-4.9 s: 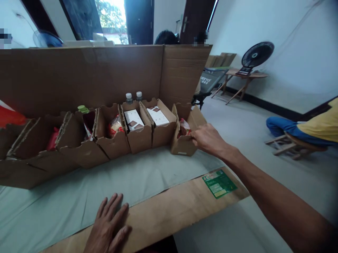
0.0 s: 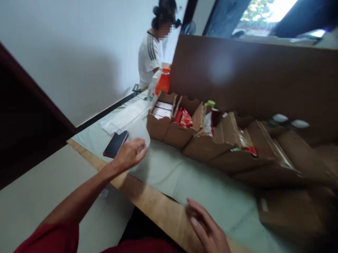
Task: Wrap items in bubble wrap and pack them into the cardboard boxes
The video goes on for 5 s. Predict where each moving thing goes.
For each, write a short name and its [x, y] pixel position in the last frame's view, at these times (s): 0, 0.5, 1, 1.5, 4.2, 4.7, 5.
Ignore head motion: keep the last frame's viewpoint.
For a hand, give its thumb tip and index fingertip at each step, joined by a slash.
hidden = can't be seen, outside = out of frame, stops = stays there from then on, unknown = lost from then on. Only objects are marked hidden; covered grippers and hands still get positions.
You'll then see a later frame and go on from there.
short bubble wrap sheet: [137, 133] [191, 217] [220, 229] [223, 216] hidden hidden outside
left hand: [141, 148]/[142, 148] outside [205, 252]/[210, 243] [212, 245]/[218, 224] [242, 234]/[225, 220] [227, 229]/[233, 229] [227, 231]/[233, 228]

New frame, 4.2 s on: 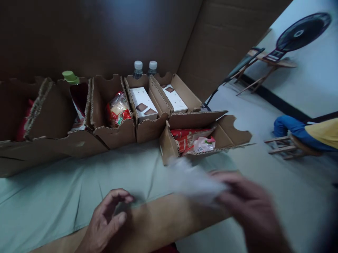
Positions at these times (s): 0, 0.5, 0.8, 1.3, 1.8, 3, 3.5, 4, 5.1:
cardboard box with red snack packets: [203, 138] [203, 138] [203, 138] [202, 141] [132, 171] [226, 163] [217, 114] [204, 101] [204, 101]
cardboard box with white carton: [177, 97] [177, 97] [177, 97] [177, 97] [177, 97] [177, 97] [177, 97] [177, 97] [233, 176]
left hand: [126, 208]/[125, 197] [131, 201]/[136, 196] [130, 204]/[134, 197] [176, 180]/[165, 149] [113, 218]/[102, 187] [161, 205]/[168, 189] [144, 192]/[150, 182] [144, 190]/[151, 182] [187, 204]/[178, 166]

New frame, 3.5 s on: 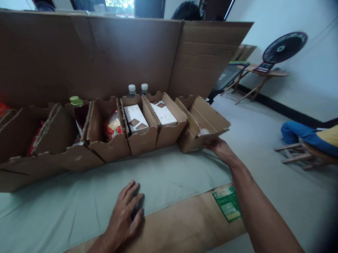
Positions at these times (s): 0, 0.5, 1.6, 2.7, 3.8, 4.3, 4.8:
cardboard box with red snack packets: [201, 125] [187, 115] stops
cardboard box with white carton: [166, 119] [166, 119] [226, 187] [182, 154] [174, 141] stops
left hand: [137, 206]/[143, 195] [137, 205]/[144, 195] [179, 218]/[169, 177] [151, 183]/[146, 165] outside/[123, 236] outside outside
right hand: [203, 142]/[203, 140] [204, 132]/[205, 129] [252, 228]/[252, 205] unknown

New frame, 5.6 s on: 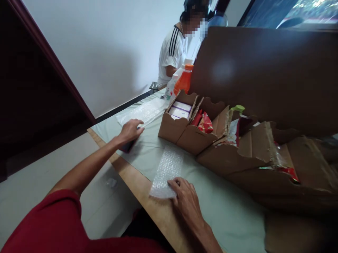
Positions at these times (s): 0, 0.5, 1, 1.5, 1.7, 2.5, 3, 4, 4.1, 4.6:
short bubble wrap sheet: [168, 172] [167, 156] [140, 111] [136, 113] [136, 113] hidden hidden hidden hidden hidden
long bubble wrap sheet: hidden [142, 115] [117, 118] [110, 134] [117, 144] [167, 214] outside [221, 222] [220, 221] [223, 222]
left hand: [147, 136]/[149, 131] [138, 112]/[136, 110] [114, 110]/[111, 113] [105, 122]/[108, 130] unknown
right hand: [179, 194]/[166, 180] [167, 165]/[162, 172] [144, 121]/[141, 119] [127, 143]/[126, 142] [130, 146]/[131, 143] [194, 186]/[197, 165] [250, 235]/[257, 219] outside/[236, 246] outside/[229, 242] outside

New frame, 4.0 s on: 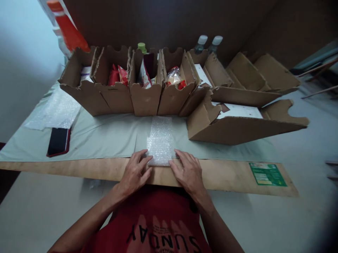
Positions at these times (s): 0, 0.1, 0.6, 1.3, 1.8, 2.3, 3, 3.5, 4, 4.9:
long bubble wrap sheet: [161, 143] [160, 143] [163, 142] [160, 148] [162, 149] [163, 170] [202, 166] outside [318, 95] [294, 104]
left hand: [149, 167]/[154, 159] [150, 167]/[155, 158] [153, 165]/[156, 161] [154, 164]/[156, 156] [149, 159]/[147, 152] [163, 164]/[161, 163] [184, 173]/[181, 162] [175, 156]/[172, 154] [178, 161]/[176, 158] [177, 160]/[176, 159]
right hand: [171, 159]/[172, 149] [170, 159]/[170, 150] [170, 168]/[165, 161] [168, 162]/[161, 157] [163, 157]/[159, 151] [175, 162]/[168, 152] [220, 166]/[218, 160] [318, 107]/[322, 107] [306, 107]/[307, 107] [278, 120]/[273, 120]

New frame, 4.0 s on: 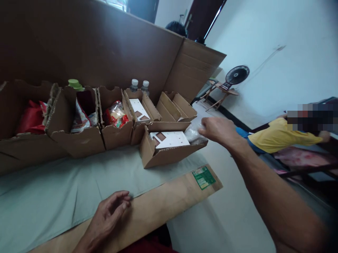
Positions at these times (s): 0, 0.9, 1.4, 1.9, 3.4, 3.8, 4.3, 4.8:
cardboard box with white carton: [171, 145] [171, 145] [171, 145] [173, 154] [188, 147] [181, 137] [169, 113] [169, 113]
cardboard box with white carton: [140, 114] [140, 114] [140, 114] [140, 114] [140, 114] [140, 114] [140, 114] [150, 128]
long bubble wrap sheet: [195, 133] [189, 136] [207, 150] [207, 150] hidden hidden hidden hidden
left hand: [129, 203]/[130, 196] [129, 201]/[131, 196] [134, 199]/[134, 190] [155, 186]/[143, 160] [176, 162]/[164, 145] [170, 157]/[161, 144] [160, 179]/[161, 167] [145, 188]/[149, 180]
right hand: [199, 129]/[200, 127] [191, 138]/[190, 137] [216, 136]/[210, 134] [183, 169]/[184, 162] [185, 170]/[195, 156] [176, 160]/[190, 150] [166, 140]/[170, 132] [162, 144]/[157, 143]

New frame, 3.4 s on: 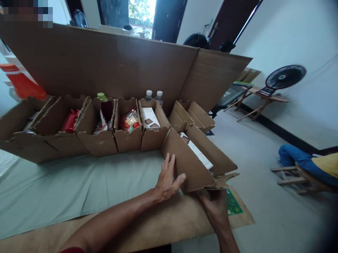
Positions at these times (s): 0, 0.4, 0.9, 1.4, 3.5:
cardboard box with white carton: [196, 160] [189, 147] [175, 121] [175, 121] hidden
cardboard box with white carton: [153, 124] [153, 124] [153, 124] [157, 135] [124, 150]
left hand: [184, 175]/[173, 155] [178, 168]/[171, 154] [165, 191]/[168, 178] [146, 197]/[152, 190] [56, 192]/[58, 177]
right hand: [195, 187]/[210, 173] [185, 174]/[204, 165] [176, 150]/[181, 142] [168, 153]/[163, 151] unknown

